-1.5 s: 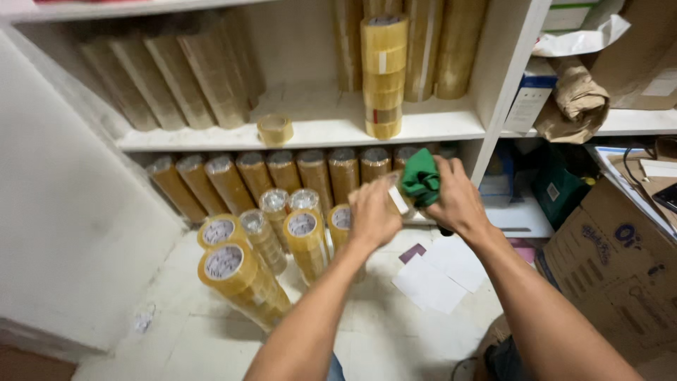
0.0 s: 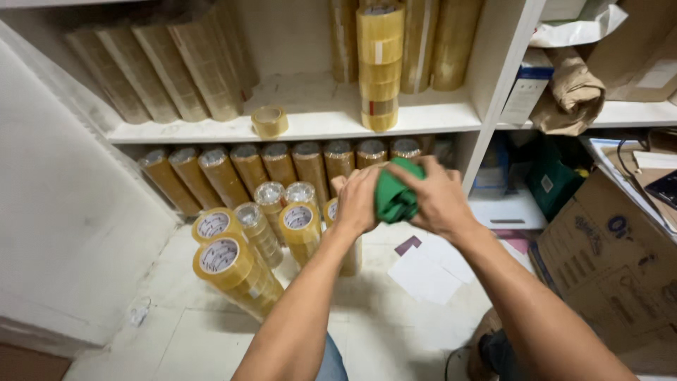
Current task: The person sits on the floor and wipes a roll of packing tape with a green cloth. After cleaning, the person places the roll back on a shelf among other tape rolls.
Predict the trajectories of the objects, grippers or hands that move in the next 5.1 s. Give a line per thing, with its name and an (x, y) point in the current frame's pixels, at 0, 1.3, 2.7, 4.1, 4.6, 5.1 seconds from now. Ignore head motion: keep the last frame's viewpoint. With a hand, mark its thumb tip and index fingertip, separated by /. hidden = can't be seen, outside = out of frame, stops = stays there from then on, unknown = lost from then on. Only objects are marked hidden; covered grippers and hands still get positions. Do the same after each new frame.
green cloth: (397, 193) (399, 191) (406, 187) (447, 160) (422, 152) (392, 179)
left hand: (383, 199)/(386, 181) (386, 208)/(385, 179) (400, 207)/(394, 182) (399, 208)/(391, 184) (392, 207)/(389, 185) (378, 196)/(372, 171)
right hand: (402, 214)/(387, 164) (411, 219)/(390, 170) (417, 206)/(394, 171) (432, 179)/(455, 132) (405, 174)/(432, 138) (399, 213)/(390, 169)

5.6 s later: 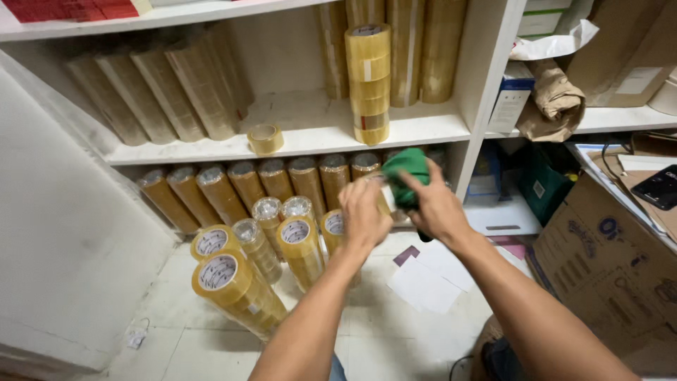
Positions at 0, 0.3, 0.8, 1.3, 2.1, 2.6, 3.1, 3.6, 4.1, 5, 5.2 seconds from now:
roll of clear packing tape: (385, 196) (389, 194) (398, 190) hidden hidden (388, 190) (385, 193) (383, 195) (404, 193) (386, 199) (388, 200)
green cloth: (406, 175) (395, 181) (421, 187) (388, 186) (387, 186) (414, 180) (385, 189) (402, 180) (429, 210) (404, 181) (393, 187)
left hand: (385, 208)/(383, 191) (377, 207)/(373, 191) (389, 216)/(387, 195) (382, 211)/(376, 189) (377, 204)/(376, 188) (392, 217)/(383, 187) (378, 208)/(374, 199) (383, 214)/(377, 193) (403, 227)/(397, 195) (385, 218)/(381, 197) (376, 218)/(378, 202)
right hand: (409, 214)/(400, 175) (403, 223)/(389, 176) (409, 210)/(422, 171) (397, 217)/(381, 187) (399, 215)/(377, 183) (397, 212)/(409, 178) (393, 221)/(376, 191) (402, 218)/(394, 180) (413, 205)/(415, 183) (404, 219)/(399, 180) (399, 221)/(384, 181)

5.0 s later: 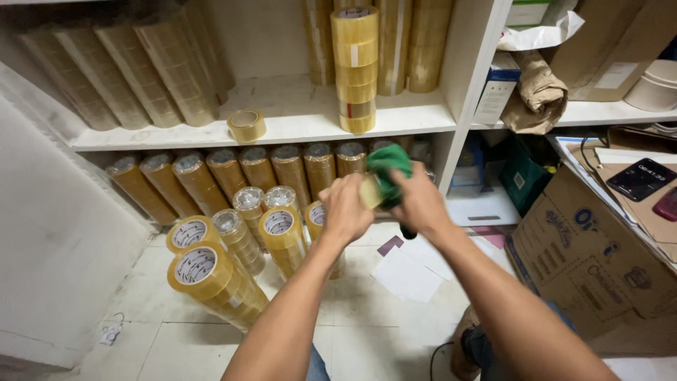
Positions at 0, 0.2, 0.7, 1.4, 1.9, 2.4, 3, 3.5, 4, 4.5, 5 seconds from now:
roll of clear packing tape: (371, 190) (373, 191) (378, 192) (387, 194) (391, 191) (383, 193) (373, 194) (387, 192) (376, 191) (382, 193) (383, 168)
green cloth: (389, 171) (379, 178) (395, 166) (404, 172) (411, 172) (373, 183) (390, 170) (412, 221) (395, 174) (407, 188) (414, 212)
left hand: (370, 209)/(367, 188) (361, 210)/(363, 193) (387, 215)/(375, 190) (380, 216)/(380, 193) (389, 223)/(383, 191) (371, 210)/(366, 186) (369, 211)/(367, 190) (384, 219)/(381, 189) (378, 205)/(371, 189) (374, 216)/(375, 189) (377, 192)/(366, 164)
right hand: (389, 210)/(384, 171) (384, 213)/(369, 171) (403, 199)/(391, 164) (406, 209)/(396, 170) (409, 204)/(402, 165) (386, 214)/(367, 178) (396, 213)/(382, 169) (384, 214)/(388, 193) (388, 208)/(386, 170) (395, 216)/(392, 179) (384, 195)/(389, 186)

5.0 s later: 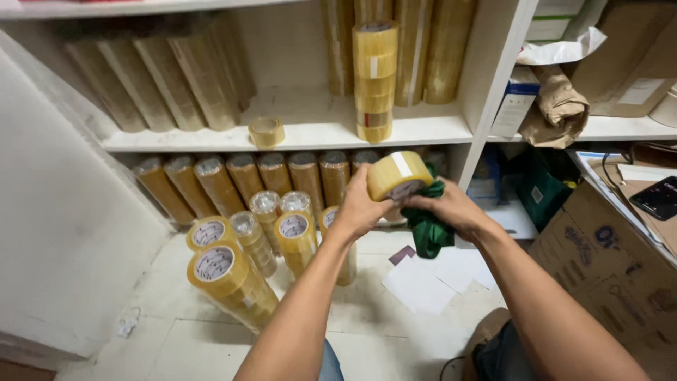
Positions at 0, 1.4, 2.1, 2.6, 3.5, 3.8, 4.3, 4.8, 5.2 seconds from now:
roll of clear packing tape: (399, 176) (405, 193) hidden hidden (395, 196) (404, 193) (372, 170) (395, 180) (388, 174)
green cloth: (428, 220) (434, 204) (397, 184) (396, 184) (416, 170) (426, 165) (408, 205) (416, 201) (409, 195)
left hand: (393, 200)/(383, 171) (407, 219)/(398, 195) (394, 216)/(388, 196) (390, 211)/(385, 197) (405, 215)/(397, 191) (415, 215)/(400, 181) (374, 163)/(363, 173) (420, 199)/(387, 169) (402, 180)/(387, 169)
right hand: (399, 203)/(404, 194) (417, 211)/(420, 184) (402, 202)/(388, 186) (406, 208)/(386, 190) (412, 205)/(409, 169) (424, 200)/(417, 163) (399, 219)/(397, 182) (414, 210)/(421, 180) (406, 206)/(409, 172)

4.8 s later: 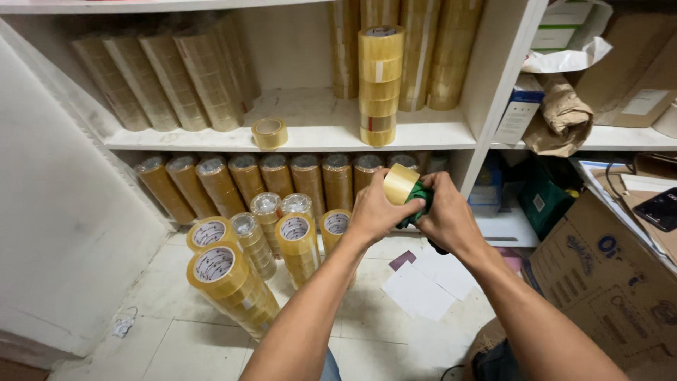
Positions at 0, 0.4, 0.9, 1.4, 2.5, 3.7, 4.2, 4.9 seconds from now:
roll of clear packing tape: (400, 184) (393, 178) (398, 174) (406, 162) (405, 167) (407, 162) (416, 156) (408, 161)
green cloth: (420, 206) (413, 200) (415, 193) (427, 191) (424, 193) (420, 189) (423, 188) (417, 190)
left hand: (425, 204)/(392, 173) (408, 185)/(392, 173) (408, 169)/(396, 166) (409, 162)/(384, 152) (397, 171)/(374, 156) (413, 164)/(379, 155) (386, 154)/(397, 167) (390, 154)/(386, 165)
right hand: (418, 215)/(426, 186) (411, 211)/(414, 177) (416, 198)/(431, 170) (431, 177)/(434, 173) (407, 188)/(423, 171) (407, 195)/(433, 173) (407, 189)/(431, 166) (397, 195)/(421, 175)

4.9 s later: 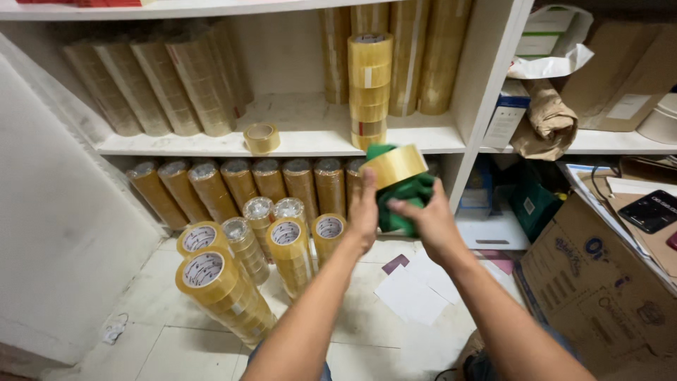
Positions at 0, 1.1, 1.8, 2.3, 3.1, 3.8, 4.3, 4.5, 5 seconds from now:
roll of clear packing tape: (394, 167) (394, 171) (399, 165) (345, 171) (342, 185) (365, 191) (358, 189) (347, 186) (362, 194)
green cloth: (403, 196) (402, 195) (404, 195) (409, 216) (389, 193) (407, 183) (404, 188) (387, 197) (393, 200)
left hand: (375, 161)/(373, 171) (388, 156)/(365, 179) (364, 172)/(369, 174) (355, 170)/(318, 157) (330, 165)/(337, 168) (364, 171)/(372, 177) (356, 169)/(361, 173) (344, 171)/(354, 174) (371, 177)/(373, 178)
right hand: (383, 201)/(407, 180) (386, 215)/(413, 188) (392, 202)/(420, 179) (404, 239)/(413, 210) (389, 226)/(403, 191) (397, 209)/(419, 174) (396, 220)/(414, 183) (383, 232)/(393, 187) (398, 229)/(406, 200)

